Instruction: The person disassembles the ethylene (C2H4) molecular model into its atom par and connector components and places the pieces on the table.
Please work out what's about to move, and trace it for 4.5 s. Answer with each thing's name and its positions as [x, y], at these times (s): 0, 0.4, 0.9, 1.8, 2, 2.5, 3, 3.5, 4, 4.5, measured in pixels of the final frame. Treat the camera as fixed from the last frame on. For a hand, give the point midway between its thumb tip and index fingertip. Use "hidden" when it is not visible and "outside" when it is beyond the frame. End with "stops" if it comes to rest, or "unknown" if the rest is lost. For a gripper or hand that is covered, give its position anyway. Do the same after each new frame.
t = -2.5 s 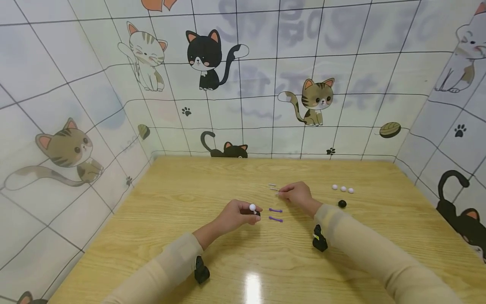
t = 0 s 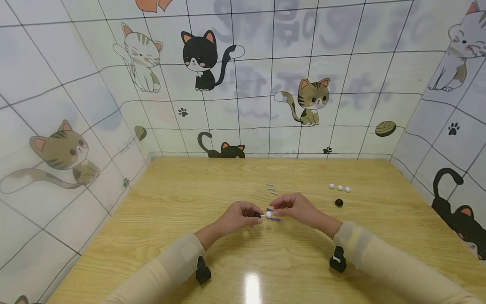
white atom ball: [269, 215] [270, 215] [271, 215] [275, 215] [275, 215] [279, 214] [297, 205] [328, 187] [354, 187] [357, 191]
short white connector rod: [264, 215] [264, 216] [265, 217] [269, 216] [269, 216] [273, 217] [263, 215] [259, 212] [257, 211] [257, 207]
right hand: [276, 210] [272, 215] [272, 217] [276, 217] [277, 217] [280, 217] [301, 207] [329, 187] [356, 188] [359, 191]

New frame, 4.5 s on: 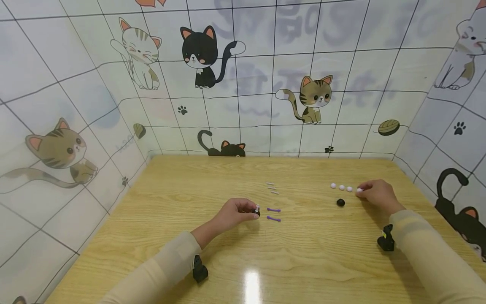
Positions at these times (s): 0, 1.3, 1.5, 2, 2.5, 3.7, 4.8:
black atom ball: [257, 213] [260, 216] [261, 216] [265, 216] [266, 214] [273, 216] [276, 218]
short white connector rod: [257, 207] [255, 211] [255, 211] [258, 214] [260, 214] [266, 217] [268, 218]
left hand: [261, 214] [263, 217] [263, 215] [263, 216] [265, 217] [271, 219] [271, 221]
right hand: [361, 191] [364, 192] [364, 191] [354, 185] [314, 195] [274, 217] [276, 219]

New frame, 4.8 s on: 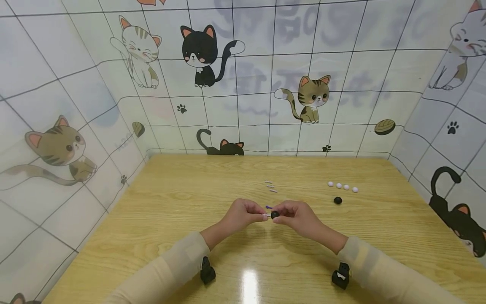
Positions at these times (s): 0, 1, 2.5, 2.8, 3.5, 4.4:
black atom ball: [275, 215] [280, 216] [281, 217] [300, 210] [304, 205] [339, 198]
short white connector rod: [267, 215] [272, 217] [273, 218] [253, 209] [263, 201] [272, 193]
left hand: [270, 218] [274, 219] [275, 221] [258, 213] [265, 203] [274, 195]
right hand: [275, 216] [280, 217] [281, 219] [297, 212] [306, 207] [340, 198]

